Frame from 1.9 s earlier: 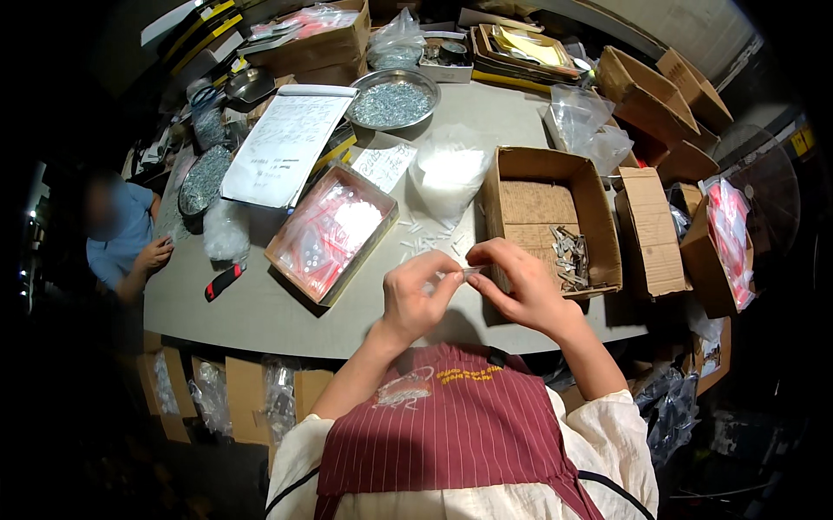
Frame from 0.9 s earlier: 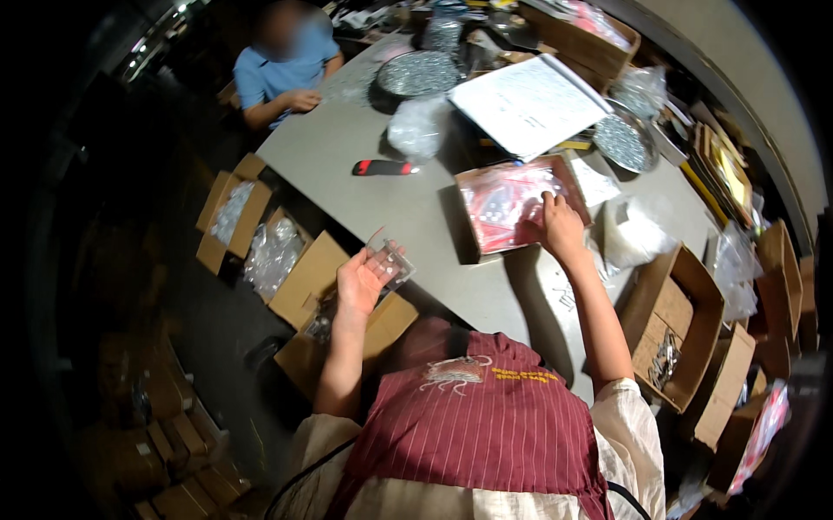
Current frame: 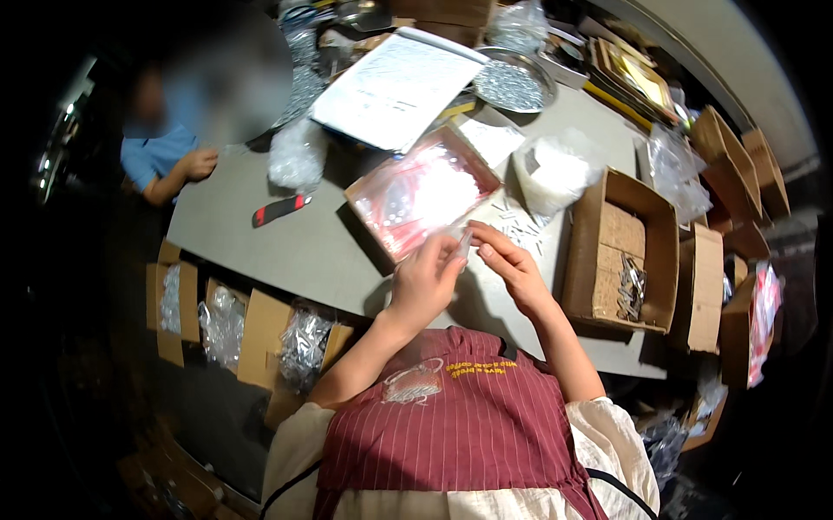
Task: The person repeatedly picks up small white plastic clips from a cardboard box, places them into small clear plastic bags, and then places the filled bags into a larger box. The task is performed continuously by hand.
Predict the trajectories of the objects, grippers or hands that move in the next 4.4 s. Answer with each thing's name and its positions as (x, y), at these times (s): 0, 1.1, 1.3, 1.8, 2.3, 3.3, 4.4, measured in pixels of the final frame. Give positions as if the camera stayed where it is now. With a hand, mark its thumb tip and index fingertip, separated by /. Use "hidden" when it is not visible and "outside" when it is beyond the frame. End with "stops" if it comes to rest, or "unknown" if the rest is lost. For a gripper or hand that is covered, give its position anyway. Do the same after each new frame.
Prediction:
small clear zip bag: (462, 243) (475, 301) (491, 294) (549, 304) (583, 320) (600, 302) (598, 307)
few white plastic plugs: hidden hidden (532, 279) (561, 299) hidden hidden hidden
slotted metal brackets: hidden hidden hidden hidden hidden (627, 284) (600, 307)
left hand: (457, 261)/(452, 245) (477, 303)/(472, 302) (494, 298)/(486, 294) (545, 311)/(557, 289) (574, 311)/(592, 296) (602, 303)/(600, 288) (608, 317)/(607, 304)
right hand: (484, 252)/(473, 233) (523, 289)/(526, 287) (530, 282)/(534, 279) (571, 306)/(572, 293) (592, 348)/(580, 326) (638, 272)/(635, 257) (622, 313)/(613, 304)

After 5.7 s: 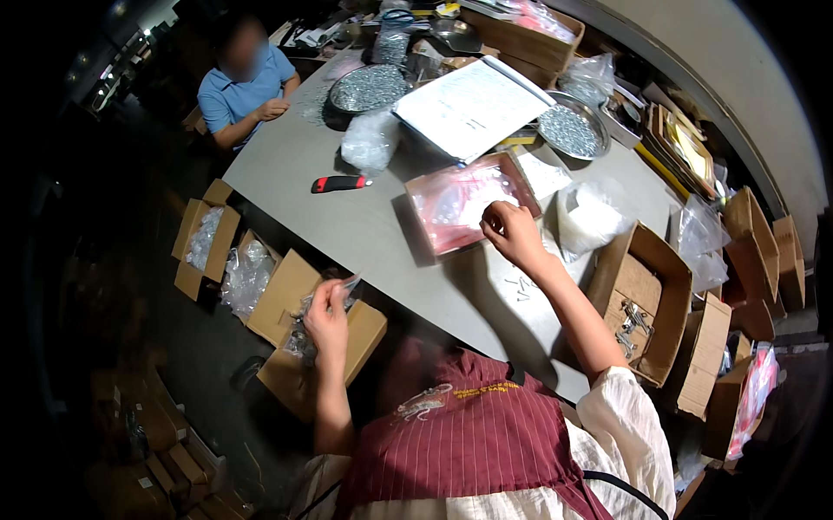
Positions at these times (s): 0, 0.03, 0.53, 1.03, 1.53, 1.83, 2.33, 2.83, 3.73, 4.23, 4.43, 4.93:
small clear zip bag: hidden hidden (469, 213) (463, 265) (484, 305) (518, 313) (553, 331) (550, 331) (537, 310) (538, 317) (531, 321) (523, 318)
few white plastic plugs: hidden hidden hidden (531, 290) (529, 307) (547, 306) (562, 328) hidden hidden hidden hidden hidden
slotted metal brackets: hidden hidden hidden hidden hidden hidden hidden hidden (625, 306) (631, 324) (610, 344) (618, 315)
left hand: (336, 288)/(337, 284) (330, 293)/(330, 288) (409, 259)/(402, 242) (467, 259)/(471, 249) (488, 293)/(485, 293) (516, 317)/(511, 310) (541, 341)/(562, 319) (554, 332)/(559, 325) (544, 317)/(544, 308) (545, 321)/(546, 312) (539, 325)/(538, 317) (533, 321)/(531, 313)
right hand: (481, 228)/(488, 222) (474, 223)/(481, 215) (494, 210)/(485, 215) (533, 296)/(538, 284) (525, 313)/(534, 311) (548, 312)/(552, 304) (572, 360)/(567, 335) (612, 329)/(612, 316) (635, 305)/(638, 302) (631, 325)/(632, 320) (616, 348)/(614, 342) (619, 314)/(616, 313)

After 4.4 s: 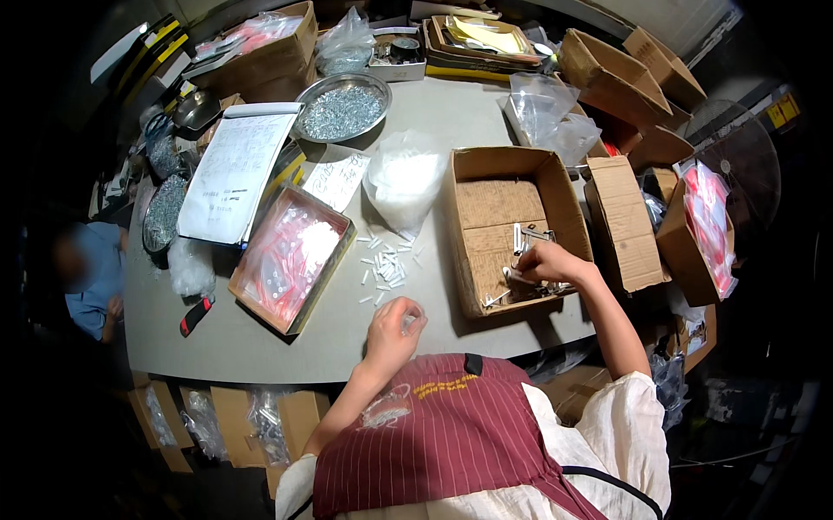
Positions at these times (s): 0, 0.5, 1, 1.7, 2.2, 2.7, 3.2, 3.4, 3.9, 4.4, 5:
small clear zip bag: (411, 322) (403, 325) (394, 324) (404, 314) (436, 307) (420, 333) (354, 327) (322, 333) (277, 356) (250, 400) hidden
slotted metal brackets: (518, 276) (506, 245) (456, 241) (464, 232) (456, 305) (421, 335) (355, 337) (325, 340) (279, 363) (247, 403) hidden
left hand: (422, 321)/(415, 314) (415, 320)/(407, 315) (408, 320)/(401, 315) (419, 309)/(411, 304) (445, 308)/(438, 294) (442, 333)/(435, 314) (324, 315)/(325, 305) (294, 325)/(295, 318) (258, 353)/(257, 351) (231, 405)/(233, 404) (273, 350)/(265, 333)
right hand: (526, 275)/(521, 270) (505, 244)/(502, 245) (470, 237)/(468, 232) (477, 229)/(477, 224) (484, 311)/(458, 295) (444, 334)/(423, 323) (355, 317)/(356, 306) (321, 323)/(322, 311) (267, 357)/(268, 346) (283, 267)/(285, 248) (288, 287)/(289, 295)

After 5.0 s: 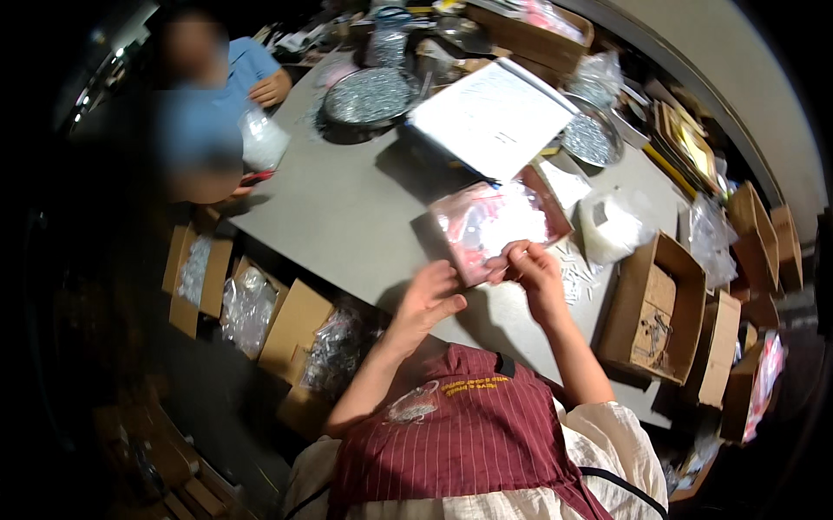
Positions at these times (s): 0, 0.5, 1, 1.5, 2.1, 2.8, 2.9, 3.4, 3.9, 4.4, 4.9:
small clear zip bag: (487, 264) (480, 323) (504, 336) (545, 339) (569, 349) (572, 334) (573, 331) (585, 326) (597, 328) (579, 316) (455, 321)
few white plastic plugs: hidden (562, 299) (563, 312) (566, 329) (570, 349) hidden hidden hidden hidden hidden hidden
slotted metal brackets: hidden hidden hidden hidden hidden (649, 320) (643, 313) (665, 305) (606, 328) (579, 322) (449, 327)
left hand: (449, 292)/(442, 271) (477, 312)/(481, 300) (509, 326)/(502, 327) (535, 344)/(530, 339) (564, 359)/(586, 331) (577, 345)/(582, 323) (580, 344)/(584, 319) (596, 335)/(597, 315) (594, 339)/(605, 323) (567, 297)/(568, 295) (433, 302)/(432, 302)
right hand: (516, 249)/(505, 255) (564, 308)/(570, 301) (569, 306)/(574, 305) (569, 336)/(571, 325) (584, 380)/(572, 358) (645, 321)/(650, 322) (646, 315)/(648, 315) (670, 307)/(665, 310) (619, 347)/(610, 328) (593, 315)/(593, 305) (483, 310)/(487, 302)

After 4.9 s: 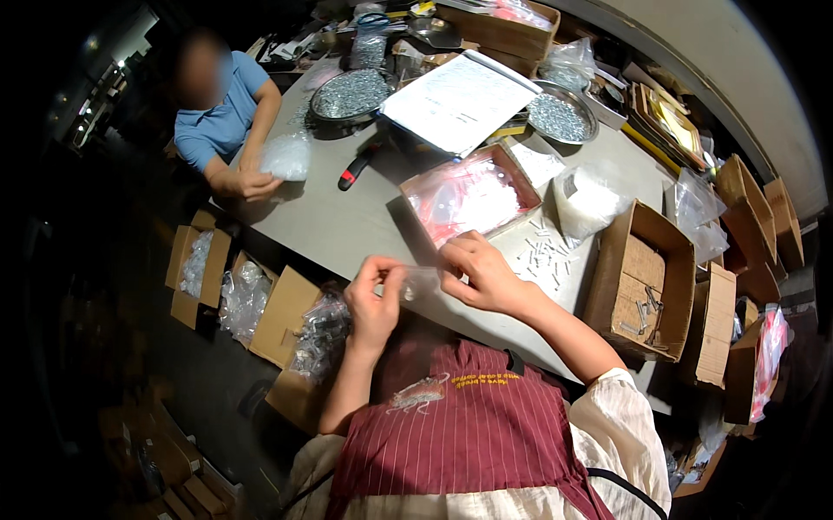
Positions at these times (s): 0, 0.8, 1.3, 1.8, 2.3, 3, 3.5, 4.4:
small clear zip bag: hidden (464, 256) (496, 295) (487, 286) (506, 292) (568, 305) (556, 306) (553, 310)
left hand: (398, 268)/(397, 268) (452, 268)/(462, 239) (492, 292)/(498, 288) (490, 286)/(483, 285) (504, 296)/(500, 286) (564, 306)/(577, 288) (566, 313)/(565, 297) (563, 318)/(564, 302)
right hand: (445, 273)/(448, 265) (469, 247)/(467, 256) (525, 280)/(533, 272) (512, 277)/(521, 273) (536, 295)/(537, 289) (575, 345)/(568, 310) (636, 301)/(642, 299) (641, 317)/(640, 309)

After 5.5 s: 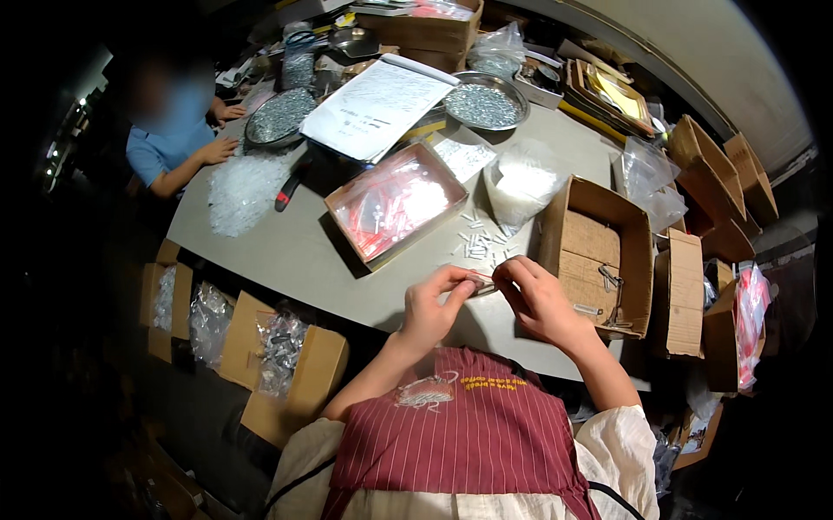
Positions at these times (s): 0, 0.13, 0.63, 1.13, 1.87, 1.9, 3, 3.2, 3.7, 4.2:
small clear zip bag: (479, 283) (459, 286) (368, 305) (263, 314) hidden hidden hidden hidden hidden hidden
small clear zip bag: hidden hidden hidden hidden (405, 281) (411, 292) (435, 302) (437, 304) (434, 309) (441, 305)
few white plastic plugs: hidden hidden hidden hidden hidden hidden hidden hidden (508, 256) (448, 301)
slotted metal brackets: (484, 290) (464, 298) (340, 312) (262, 319) hidden hidden hidden hidden hidden hidden
left hand: (469, 284)/(471, 275) (443, 278)/(446, 274) (357, 294)/(356, 292) (244, 313)/(250, 309) (389, 274)/(388, 246) (396, 278)/(401, 253) (439, 305)/(429, 306) (439, 309)/(428, 306) (437, 312)/(432, 304) (440, 307)/(443, 295)
right hand: (515, 301)/(502, 277) (493, 294)/(481, 273) (376, 303)/(376, 293) (392, 214)/(402, 197) (420, 278)/(411, 278) (423, 290)/(416, 290) (515, 282)/(523, 270) (519, 276)/(525, 269) (509, 259)/(521, 255) (459, 308)/(456, 294)

